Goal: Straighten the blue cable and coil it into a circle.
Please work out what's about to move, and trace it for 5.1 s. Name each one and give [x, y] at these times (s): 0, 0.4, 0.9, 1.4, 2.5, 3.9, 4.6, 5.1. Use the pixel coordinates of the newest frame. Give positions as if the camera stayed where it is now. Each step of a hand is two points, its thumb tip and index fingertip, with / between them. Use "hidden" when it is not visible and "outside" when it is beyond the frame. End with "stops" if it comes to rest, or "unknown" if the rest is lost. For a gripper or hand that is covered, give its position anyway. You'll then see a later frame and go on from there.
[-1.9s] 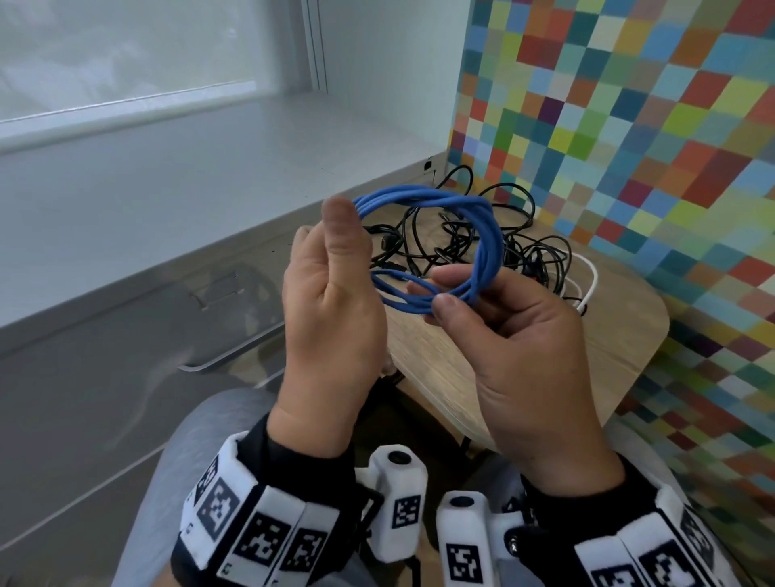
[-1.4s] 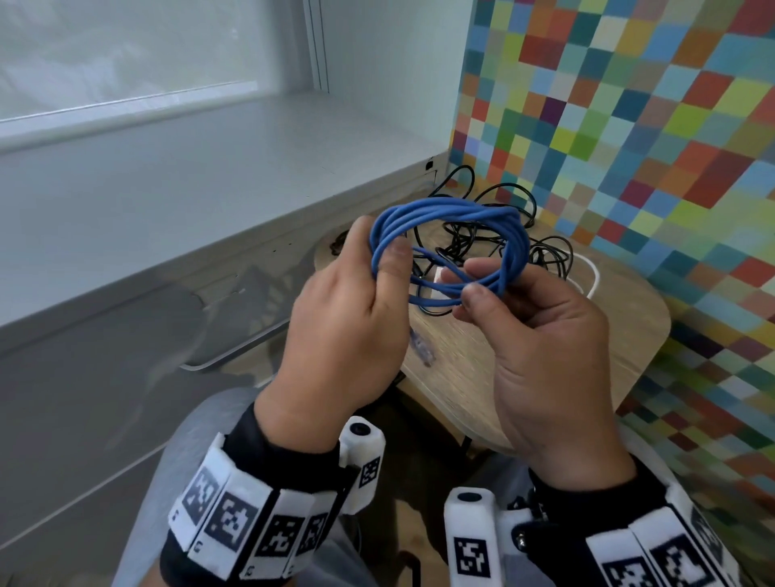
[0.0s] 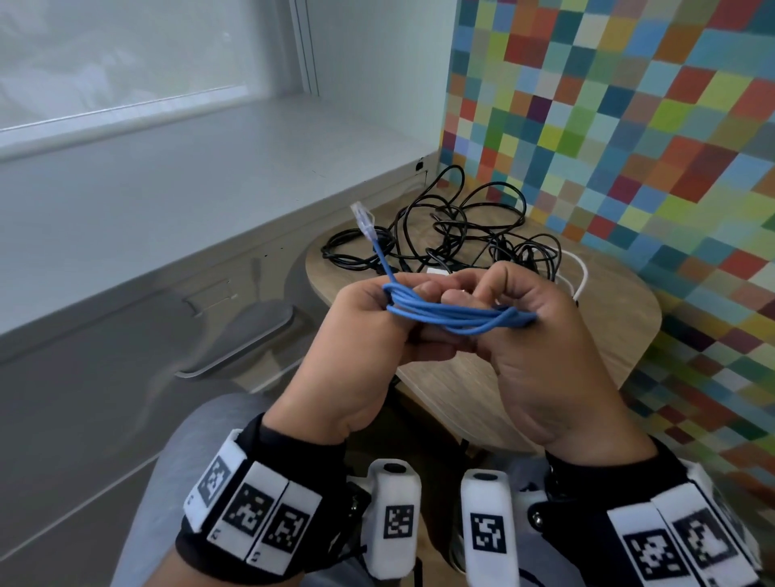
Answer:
blue ethernet cable: [455, 312] [464, 298] [502, 326] [466, 297] [431, 224] [466, 270] [424, 270] [361, 287]
left hand: [432, 291]/[465, 298] [433, 277]/[451, 272] [450, 329]/[463, 276] [433, 312]/[439, 287] [409, 263]/[447, 271] [375, 246]/[473, 305] [391, 265]/[394, 267] [331, 279]/[339, 278]
right hand: [448, 312]/[472, 316] [457, 288]/[440, 286] [483, 281]/[467, 302] [467, 300]/[470, 254] [474, 282]/[461, 265] [442, 298]/[437, 297] [453, 299]/[454, 277] [464, 299]/[464, 266]

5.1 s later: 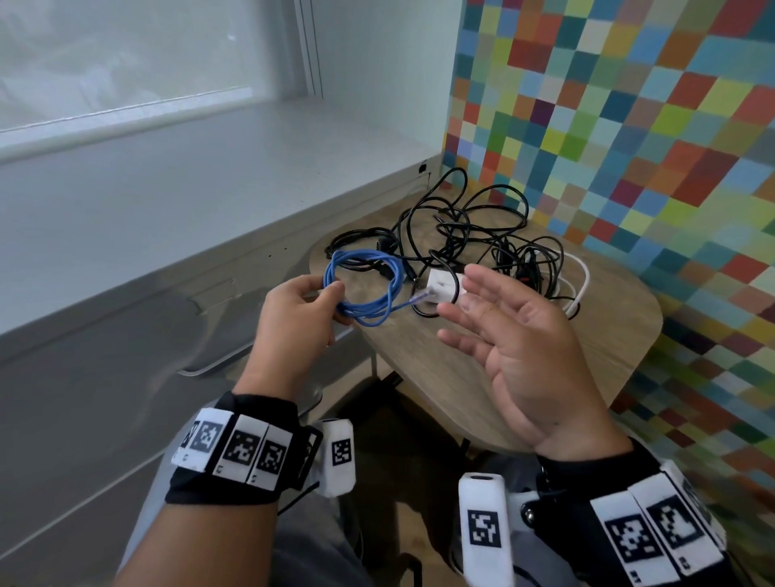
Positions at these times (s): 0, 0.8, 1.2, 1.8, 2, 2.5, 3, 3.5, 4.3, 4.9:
blue ethernet cable: [364, 287] [413, 232] [432, 229] [464, 252] [467, 253] [473, 282] [482, 294] [455, 285] [372, 296] [389, 281]
left hand: [335, 279]/[343, 278] [386, 265]/[384, 254] [424, 269]/[404, 248] [456, 301]/[436, 294] [430, 277]/[437, 284] [406, 266]/[425, 291] [435, 286]/[433, 273] [398, 278]/[414, 267] [334, 280]/[335, 278] [352, 289]/[360, 282]
right hand: [468, 300]/[467, 267] [426, 322]/[426, 310] [452, 293]/[446, 271] [471, 293]/[465, 280] [473, 294]/[472, 272] [453, 308]/[445, 309] [454, 302]/[448, 300] [479, 290]/[480, 269] [470, 299]/[479, 263] [517, 281]/[505, 268]

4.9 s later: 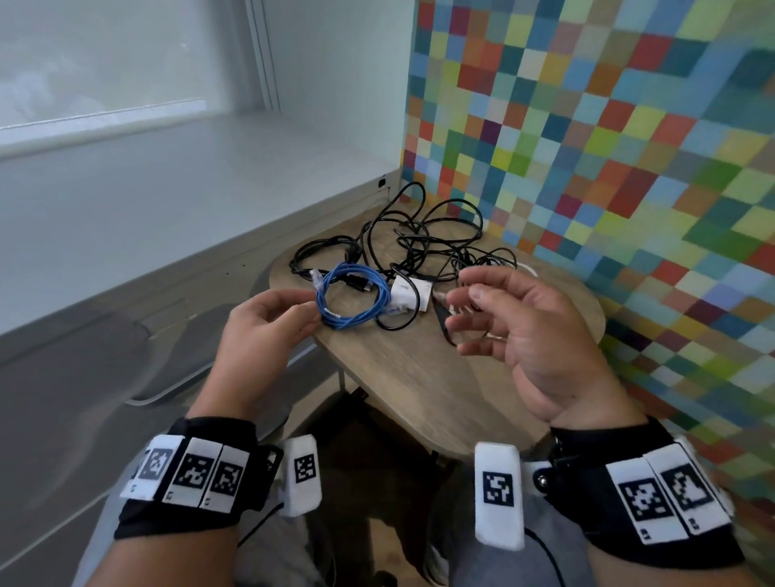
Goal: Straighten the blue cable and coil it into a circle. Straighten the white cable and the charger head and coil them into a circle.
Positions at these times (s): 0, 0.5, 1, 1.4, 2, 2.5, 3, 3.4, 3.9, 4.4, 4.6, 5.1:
white charger with cable: [424, 295] [424, 295] [424, 295] [505, 285] [535, 240] [560, 289] [562, 315] [580, 254] [533, 205] [353, 282] [360, 295] [388, 358]
thin black cable bundle: [482, 266] [482, 266] [482, 266] [482, 266] [519, 293] [500, 356] [487, 352] stops
left hand: [314, 305]/[322, 298] [368, 317]/[382, 302] [457, 376]/[471, 343] [468, 379]/[474, 343] [471, 377]/[472, 337] [467, 378]/[463, 327] [466, 377]/[462, 333] [468, 377]/[451, 321] [432, 320]/[423, 283] [358, 272]/[371, 295] [349, 282]/[357, 310] [411, 341]/[394, 337]
right hand: [474, 292]/[462, 280] [507, 296]/[518, 294] [519, 314]/[520, 277] [544, 261]/[534, 252] [568, 213]/[543, 198] [542, 230]/[553, 168] [582, 350]/[561, 329] [602, 248]/[618, 259] [587, 194]/[570, 206] [415, 314]/[400, 329] [436, 304]/[448, 255] [416, 328]/[405, 294]

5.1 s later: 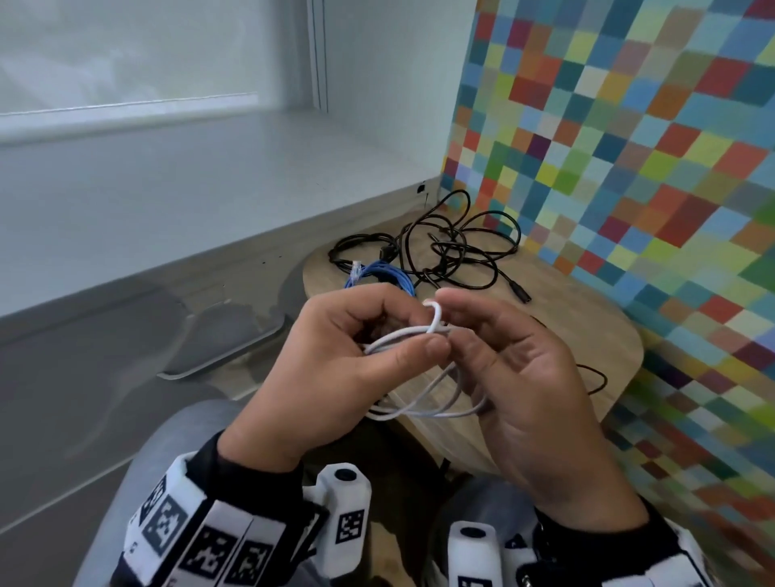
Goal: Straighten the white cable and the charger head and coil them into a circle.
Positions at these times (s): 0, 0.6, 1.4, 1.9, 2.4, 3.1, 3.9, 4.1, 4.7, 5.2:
white charger with cable: [423, 363] [433, 350] [435, 349] [426, 334] [417, 336] [447, 330] [431, 357] [436, 367] [438, 375] [430, 373]
left hand: [446, 350]/[429, 343] [385, 318]/[431, 304] [393, 297]/[395, 281] [355, 293]/[373, 271] [345, 283]/[361, 270] [311, 275]/[324, 247] [421, 318]/[430, 280] [404, 310]/[426, 297] [413, 302]/[426, 307] [375, 333]/[411, 306]
right hand: [453, 337]/[442, 301] [520, 317]/[483, 274] [515, 326]/[511, 306] [502, 325]/[466, 314] [469, 343]/[452, 327] [519, 320]/[508, 313] [478, 337]/[443, 338] [483, 335]/[449, 337] [489, 331]/[488, 329] [509, 322]/[493, 313]

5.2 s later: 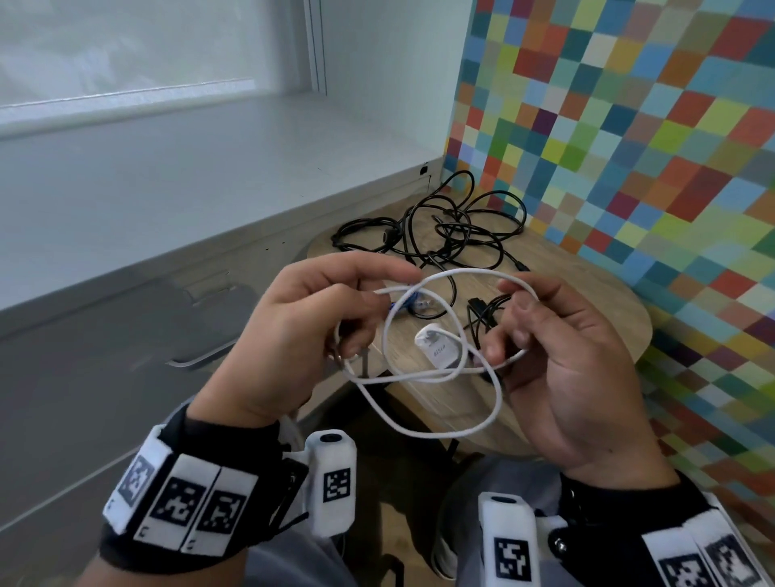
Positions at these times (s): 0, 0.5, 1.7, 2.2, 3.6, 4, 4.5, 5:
white charger with cable: [436, 351] [452, 342] [425, 334] [410, 341] [411, 350] [398, 313] [401, 339] [375, 339]
left hand: [380, 312]/[416, 284] [423, 304]/[430, 307] [369, 265]/[365, 298] [352, 254]/[357, 292] [431, 366]/[431, 327] [383, 308]/[380, 306] [377, 266]/[405, 294] [341, 247]/[379, 269]
right hand: [516, 299]/[499, 290] [555, 281]/[519, 291] [551, 293]/[542, 299] [500, 332]/[475, 379] [437, 353]/[430, 352] [458, 334]/[446, 341] [473, 328]/[463, 323] [489, 320]/[473, 317]

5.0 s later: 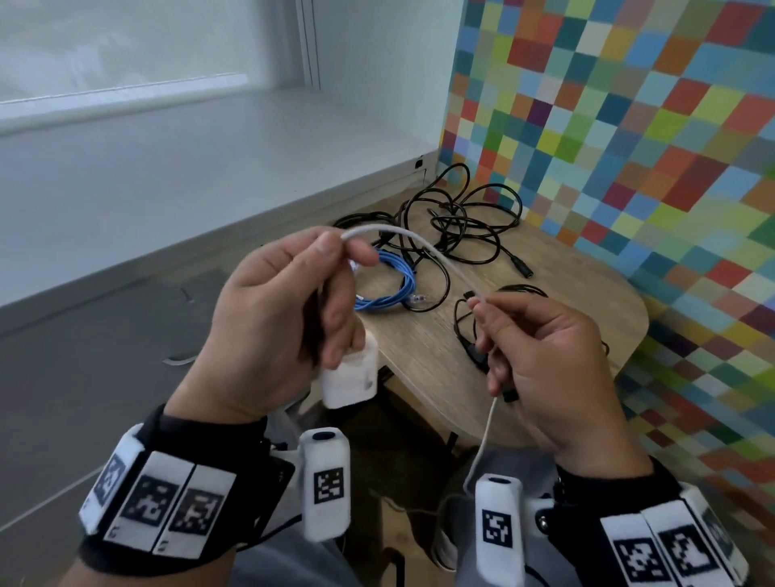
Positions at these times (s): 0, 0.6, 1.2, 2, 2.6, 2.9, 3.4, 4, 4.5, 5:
white charger with cable: [369, 333] [386, 309] [386, 344] [410, 283] [429, 351] [368, 345] [358, 308] [443, 310] [432, 318] [409, 352]
left hand: [334, 241]/[372, 262] [384, 282]/[408, 294] [403, 303]/[377, 358] [407, 274]/[413, 302] [429, 339]/[421, 379] [372, 288]/[352, 329] [308, 223]/[333, 256] [458, 314]/[429, 345] [432, 304]/[411, 341] [423, 317]/[425, 372]
right hand: [484, 312]/[469, 309] [400, 374]/[382, 364] [467, 350]/[469, 336] [423, 347]/[423, 352] [433, 365]/[438, 344] [472, 328]/[462, 329] [435, 349]/[430, 341] [423, 378]/[405, 377] [408, 366]/[409, 366] [442, 348]/[436, 322]

